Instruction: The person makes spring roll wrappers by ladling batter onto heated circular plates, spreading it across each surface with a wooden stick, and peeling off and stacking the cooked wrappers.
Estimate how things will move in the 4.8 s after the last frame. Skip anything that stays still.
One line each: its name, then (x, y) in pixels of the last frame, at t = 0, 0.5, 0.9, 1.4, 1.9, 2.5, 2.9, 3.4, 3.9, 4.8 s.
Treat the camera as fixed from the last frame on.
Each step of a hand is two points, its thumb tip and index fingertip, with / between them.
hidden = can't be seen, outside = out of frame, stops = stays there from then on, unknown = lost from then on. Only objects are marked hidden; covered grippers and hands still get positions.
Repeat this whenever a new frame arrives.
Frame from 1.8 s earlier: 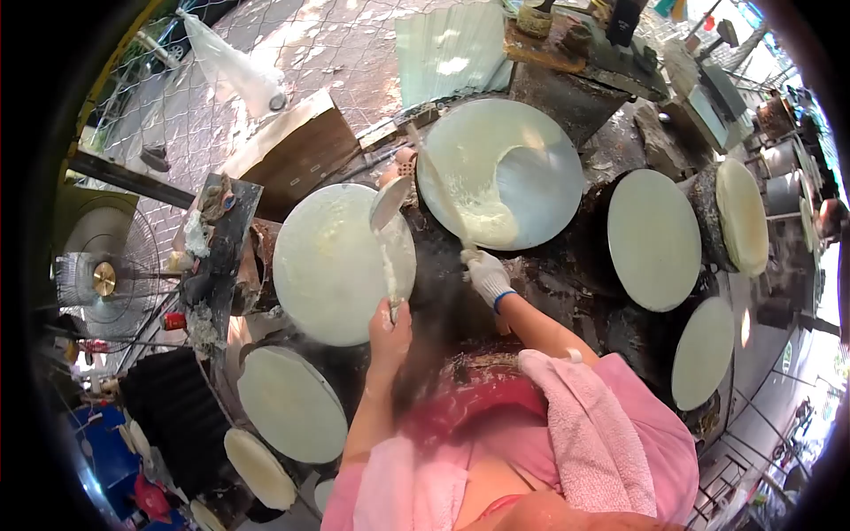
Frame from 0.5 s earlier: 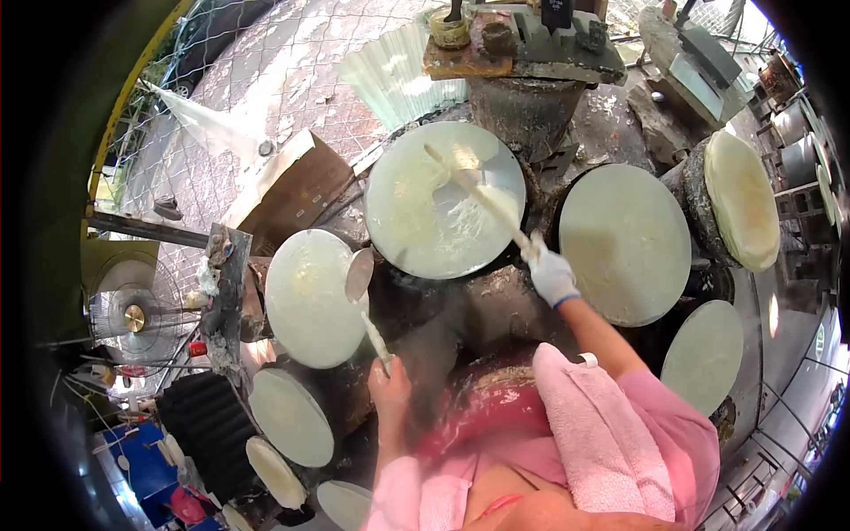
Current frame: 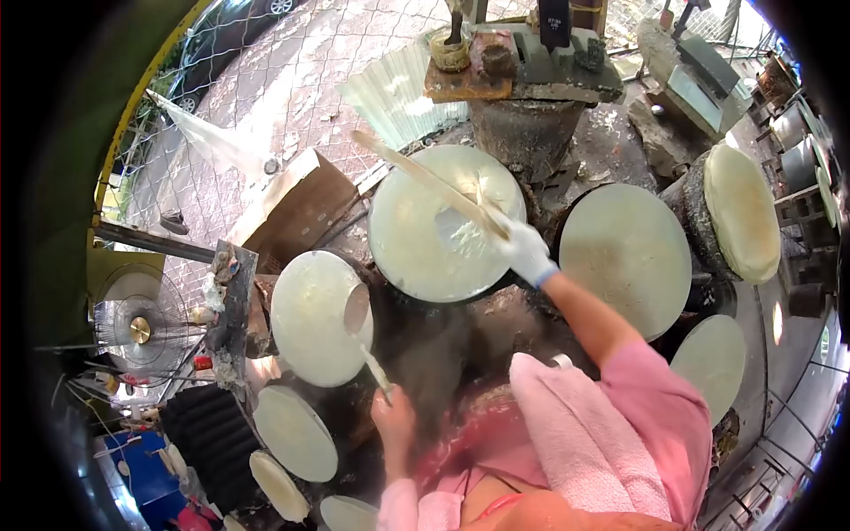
metal ladle: (365, 348) (376, 334) (381, 274) (416, 278) (383, 308) (301, 512) outside outside outside outside
long flat wooden stick: (436, 186) (511, 239) (494, 250) (460, 270) (490, 241) (345, 393) (243, 408) (222, 438) outside (302, 507)
thin round wrapper: (296, 433) (296, 433) (296, 433) (296, 433) (296, 433) (296, 433) (296, 433) (290, 447) (301, 520) (277, 510)
left hand: (397, 386)/(398, 388) (407, 372)/(408, 377) (400, 301)/(400, 308) (434, 288)/(433, 296) (387, 349)/(397, 348) (320, 527)/(327, 522) outside outside outside outside
right hand: (493, 239)/(490, 211) (543, 282)/(538, 273) (536, 291)/(532, 284) (498, 326)/(499, 311) (525, 291)/(527, 281) (382, 415)/(379, 397) (285, 416)/(268, 388) (260, 432)/(245, 421) outside (338, 515)/(330, 503)

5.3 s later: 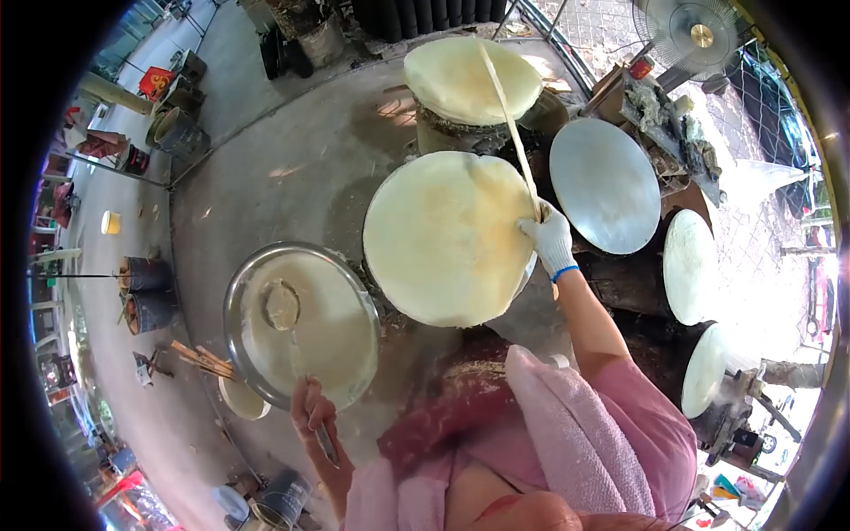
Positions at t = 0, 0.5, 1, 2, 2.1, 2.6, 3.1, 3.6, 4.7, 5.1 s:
metal ladle: (296, 356) (273, 372) (289, 382) (320, 335) (318, 313) (357, 391) (234, 481) (206, 377) (359, 233) (346, 301)
long flat wooden stick: (513, 133) (454, 28) (350, 9) (403, 287) (418, 307) (408, 407) (395, 402) (475, 326) (498, 232) (486, 223)
thin round wrapper: (449, 239) (426, 195) (464, 67) (473, 78) stops
left hand: (295, 382)/(309, 377) (275, 396)/(286, 390) (296, 401)/(304, 393) (318, 352)/(316, 355) (317, 333)/(316, 336) (357, 400)/(372, 408) (249, 497)/(269, 499) (223, 389)/(240, 392) (401, 279)/(393, 270) (366, 339)/(365, 345)
right hand: (519, 223)/(522, 201) (470, 126)/(473, 99) outside (463, 355)/(468, 329) (462, 385)/(472, 362) (450, 454)/(453, 441) (469, 470)/(470, 449) (490, 407)/(501, 387) (529, 285)/(532, 279) (532, 279)/(535, 270)

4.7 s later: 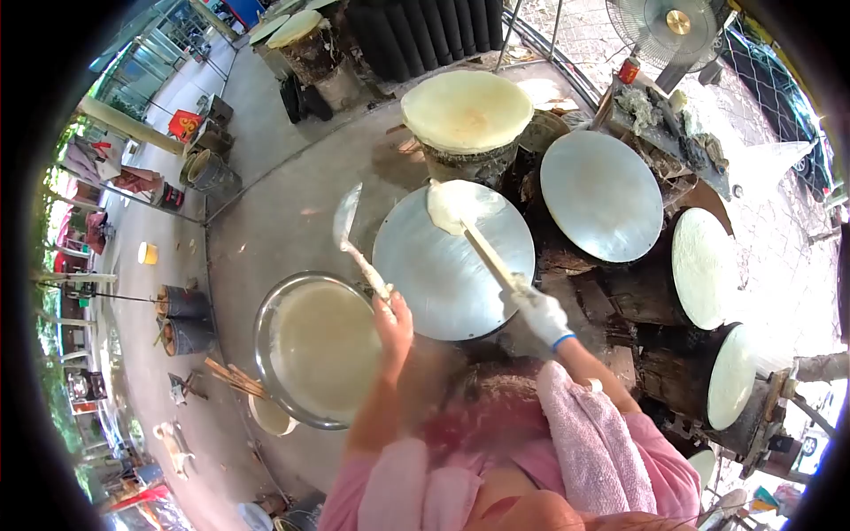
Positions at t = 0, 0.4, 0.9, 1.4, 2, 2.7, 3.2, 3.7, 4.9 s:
metal ladle: (359, 258) (354, 318) (356, 352) (377, 359) (394, 375) (381, 323) (451, 353) (330, 412) (408, 425)
long flat wooden stick: (485, 250) (473, 242) (484, 215) (444, 234) (443, 222) (466, 253) (484, 288) (415, 305) (487, 314)
left hand: (397, 296)/(391, 289) (371, 352)/(371, 358) (383, 377)/(385, 384) (407, 381)/(411, 386) (429, 391)/(433, 396) (407, 351)/(401, 358) (469, 401)/(461, 404) (362, 435)/(365, 434) (439, 438)/(443, 444)
right hand: (517, 296)/(523, 292) (519, 290)/(525, 282) (533, 255)/(528, 246) (506, 255)/(502, 257) (512, 223)/(502, 220) (527, 230)/(515, 227) (555, 272)/(542, 269) (437, 349)/(444, 349) (549, 328)/(547, 315)

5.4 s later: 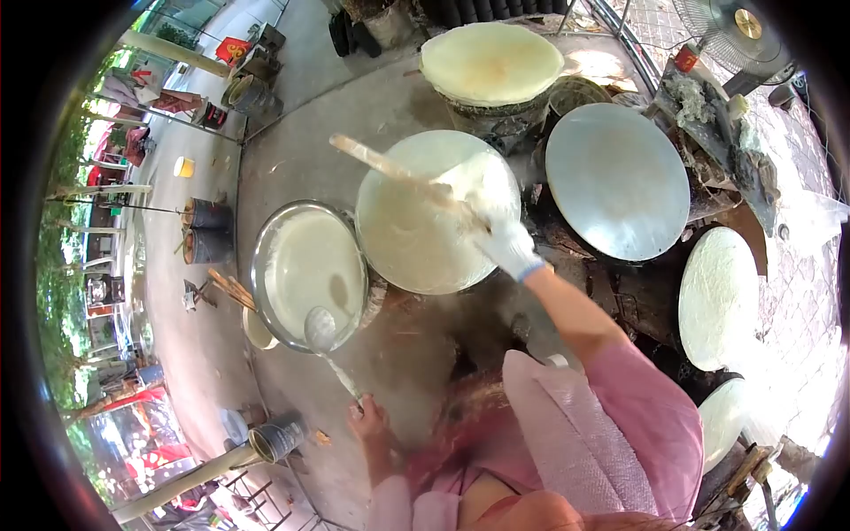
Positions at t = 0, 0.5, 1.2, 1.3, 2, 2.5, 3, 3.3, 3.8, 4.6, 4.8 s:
metal ladle: (336, 368) (358, 331) (406, 221) (394, 238) (460, 179) (660, 164) (572, 98) (522, 148) (511, 172) (518, 199) (530, 168)
long flat wooden stick: (412, 183) (510, 215) (457, 281) (436, 256) (526, 277) (685, 200) (688, 186) (667, 173) (658, 154) (635, 150) (635, 189)
left hand: (365, 395)/(368, 397) (381, 360)/(385, 366) (413, 238)/(407, 247) (405, 250)/(401, 259) (446, 204)/(461, 222) (667, 182)/(659, 191) (586, 145)/(582, 154) (526, 191)/(521, 199) (528, 216)/(522, 227) (535, 237)/(532, 249) (540, 209)/(530, 213)
right hand: (476, 232)/(481, 209) (540, 271)/(534, 267) (459, 328)/(464, 318) (449, 321)/(452, 311) (532, 309)/(540, 296) (676, 264)/(691, 252) (682, 240)/(674, 245) (682, 232)/(675, 230) (685, 214)/(678, 216) (683, 193)/(673, 190) (691, 219)/(679, 212)

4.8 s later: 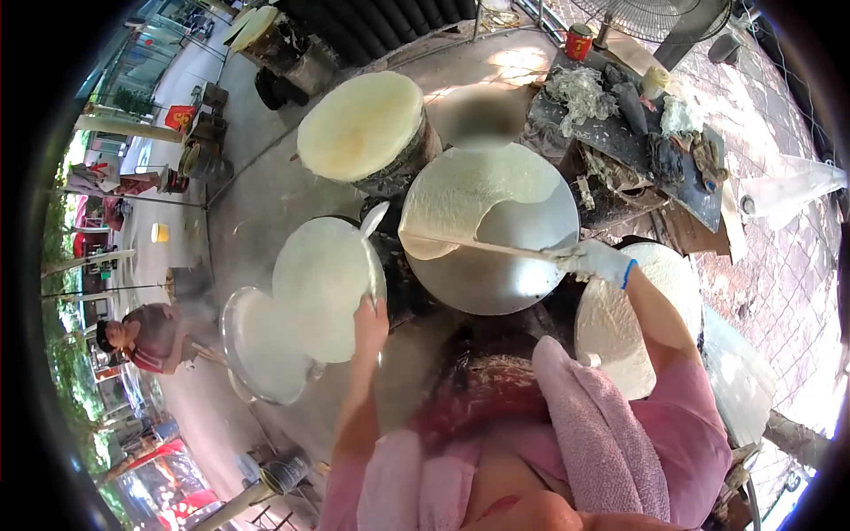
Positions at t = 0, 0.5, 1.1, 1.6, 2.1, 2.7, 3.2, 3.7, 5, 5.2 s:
metal ladle: (368, 259) (407, 297) (325, 307) (328, 328) (357, 337) (383, 336) (384, 334) (421, 324) (418, 265) (414, 265)
long flat wooden stick: (485, 247) (486, 269) (416, 243) (462, 284) (525, 254) (525, 264) (497, 182) (563, 276) (516, 275) (464, 301)
left hand: (380, 297)/(376, 300) (399, 346)/(390, 345) (334, 350)/(333, 354) (340, 368)/(338, 375) (374, 382)/(372, 385) (399, 380)/(400, 386) (401, 379)/(400, 386) (437, 366)/(437, 373) (393, 278)/(390, 286) (384, 279)/(393, 291)
right hand: (560, 264)/(551, 254) (561, 294)/(561, 293) (416, 299)/(419, 304) (467, 334)/(479, 341) (540, 319)/(545, 326) (552, 324)/(564, 312) (541, 255)/(542, 236) (569, 330)/(561, 331) (498, 344)/(504, 333) (474, 362)/(486, 348)

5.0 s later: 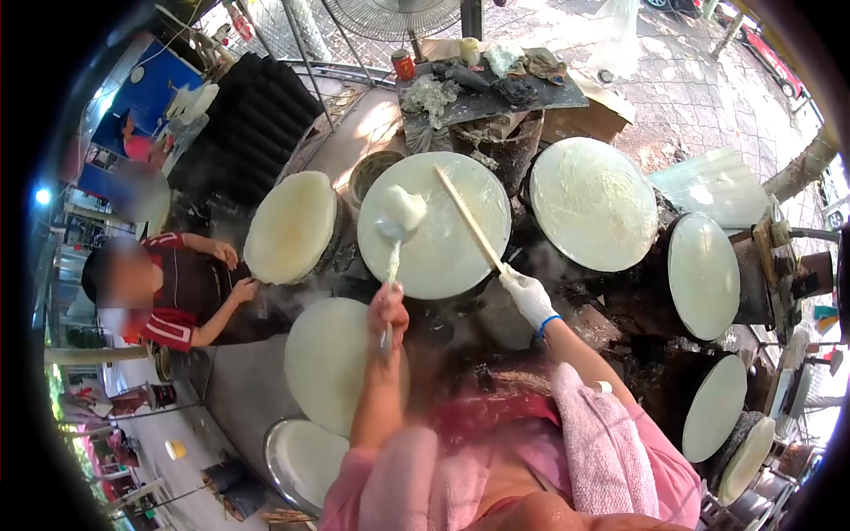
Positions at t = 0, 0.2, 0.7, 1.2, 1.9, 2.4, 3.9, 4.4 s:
metal ladle: (394, 259) (390, 251) (637, 314) (743, 409) (754, 403) (750, 391) (343, 512) (349, 476)
long flat wooden stick: (470, 222) (448, 265) (684, 351) (721, 469) (748, 503) hidden (492, 470) (432, 481)
thin round wrapper: (713, 408) (713, 408) (713, 408) outside outside (787, 483) (740, 471) (740, 471)
left hand: (384, 285)/(385, 288) (375, 278)/(387, 283) (611, 322)/(616, 340) (737, 405)/(734, 421) (752, 395)/(745, 407) (743, 392)/(739, 404) (362, 524)/(364, 522) (356, 486)/(354, 490)
right hand: (499, 279)/(499, 274) (492, 304)/(494, 293) (662, 409)/(672, 399) (685, 487)/(693, 502) outside unknown

